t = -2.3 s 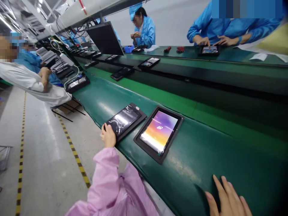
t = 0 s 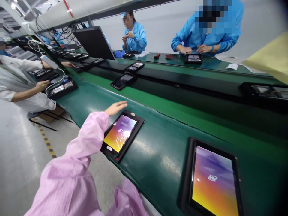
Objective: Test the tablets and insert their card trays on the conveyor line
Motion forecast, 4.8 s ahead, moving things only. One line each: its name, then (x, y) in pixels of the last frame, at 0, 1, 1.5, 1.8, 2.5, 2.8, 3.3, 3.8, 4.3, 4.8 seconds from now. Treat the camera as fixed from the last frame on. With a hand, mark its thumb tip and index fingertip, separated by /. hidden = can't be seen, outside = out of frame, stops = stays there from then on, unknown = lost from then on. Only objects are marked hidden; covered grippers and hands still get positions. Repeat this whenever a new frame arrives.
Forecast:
black tablet with colourful wallpaper: (215, 180) (215, 180) (215, 180) (215, 180) (215, 180) (212, 182) (213, 185) outside hidden hidden
black tablet with white label: (121, 133) (121, 133) (121, 133) (137, 137) (177, 138) stops
black tablet with dark screen: (124, 81) (104, 103) (101, 106) stops
small orange card tray: hidden hidden outside outside outside outside (247, 179) outside outside outside
black foam pad with red sticker: (130, 139) (130, 139) (130, 139) (149, 145) (168, 170) stops

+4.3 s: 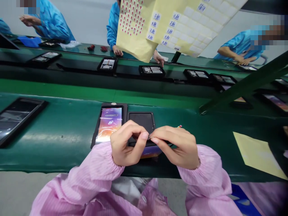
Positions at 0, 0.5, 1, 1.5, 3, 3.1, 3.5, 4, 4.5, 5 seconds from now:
black tablet with colourful wallpaper: (148, 151) (149, 153) (145, 148) (142, 119) stops
black tablet with white label: (110, 124) (110, 124) (110, 124) (110, 124) (112, 125) (110, 124) (94, 113) (94, 113) (96, 113) (96, 111)
small orange card tray: (150, 137) (148, 143) (148, 135) (136, 99) stops
small red and white card tray: (180, 126) (180, 126) hidden hidden (118, 112) (119, 110) (124, 109) (120, 91) (122, 88) (123, 89)
left hand: (144, 132)/(147, 136) (143, 135)/(146, 140) (137, 130)/(144, 132) (125, 94)/(129, 92) (101, 102)/(105, 107) unknown
right hand: (155, 138)/(150, 141) (152, 144)/(149, 150) (153, 140)/(149, 134) (155, 105)/(157, 98) (117, 109)/(120, 113) (119, 107)/(120, 111) (121, 106)/(125, 108) (118, 88)/(124, 90) (120, 84)/(126, 86) (120, 84)/(126, 86)

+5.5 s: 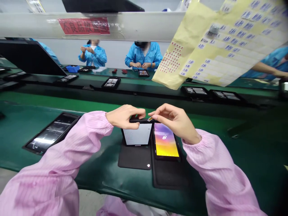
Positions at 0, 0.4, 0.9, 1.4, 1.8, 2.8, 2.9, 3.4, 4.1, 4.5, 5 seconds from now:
small red and white card tray: (150, 119) (143, 116) (137, 119) (134, 120) (133, 118) (138, 114) stops
left hand: (136, 123)/(138, 120) (135, 113)/(128, 113) (127, 115)/(121, 117) (125, 113)/(119, 116) (125, 111)/(119, 114) unknown
right hand: (153, 117)/(156, 117) (138, 116)/(144, 116) (129, 119)/(134, 119) (128, 119)/(134, 122) (127, 118)/(134, 120) (163, 137)/(162, 129) (159, 136)/(160, 127) (157, 149)/(160, 137) (158, 135)/(166, 129) (147, 140)/(157, 134) (151, 142)/(164, 137)

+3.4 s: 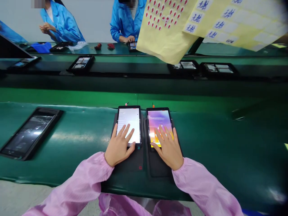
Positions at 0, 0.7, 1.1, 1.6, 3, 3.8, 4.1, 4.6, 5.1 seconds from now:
small red and white card tray: (126, 104) (126, 104) (126, 104) (126, 104) (126, 104) hidden hidden (125, 104) (194, 130)
left hand: (134, 141)/(135, 128) (126, 131)/(136, 125) (112, 133)/(124, 127) (122, 134)/(134, 129) (116, 133)/(128, 127) (125, 148)/(115, 127) (125, 149)/(115, 126) (124, 148)/(114, 127) (153, 154)/(140, 131)
right hand: (151, 142)/(155, 128) (152, 127)/(161, 118) (139, 134)/(151, 125) (144, 135)/(159, 127) (140, 136)/(152, 126) (125, 105)/(127, 106) (124, 105)/(126, 107) (124, 101)/(127, 103) (191, 123)/(196, 124)

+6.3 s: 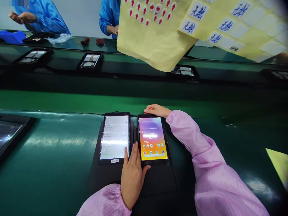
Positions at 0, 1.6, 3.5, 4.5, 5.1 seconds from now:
black tablet with colourful wallpaper: (152, 138) (162, 92) hidden (191, 88) (191, 88)
black tablet with white label: (115, 138) (120, 88) (191, 92) stops
black tablet with dark screen: (11, 133) (11, 133) (11, 133) (146, 148) (141, 154)
small orange card tray: (145, 113) hidden hidden hidden (179, 145)
black foam pad: (158, 179) (163, 108) hidden (196, 105) (196, 105)
black foam pad with red sticker: (107, 177) (126, 102) (152, 102) stops
left hand: (147, 162)/(141, 145) (123, 109)/(108, 99) (100, 106)/(86, 93) (130, 145)/(130, 137) (135, 135)/(135, 128)
right hand: (143, 112)/(147, 114) (162, 119)/(163, 119) unknown

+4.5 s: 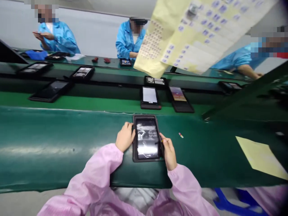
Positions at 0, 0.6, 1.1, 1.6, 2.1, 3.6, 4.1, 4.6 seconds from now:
black tablet with colourful wallpaper: (178, 94) (178, 94) (178, 94) (186, 98) (193, 104) (210, 102) stops
black tablet with dark screen: (51, 91) (51, 91) hidden hidden hidden (81, 93) (75, 118) (74, 133)
small orange card tray: hidden (170, 128) (202, 119) (201, 120) (201, 119) hidden (212, 144) (183, 135)
black foam pad: (182, 107) (182, 107) (182, 107) (188, 111) (189, 115) hidden hidden hidden
left hand: (135, 131)/(135, 127) (138, 124)/(138, 121) (179, 86)/(176, 84) (187, 89)/(185, 87) (195, 95)/(193, 93) (84, 105)/(82, 103) (65, 142)/(72, 138) (129, 124)/(127, 119)
right hand: (164, 139)/(162, 142) (173, 125)/(171, 129) (208, 117)/(203, 120) stops

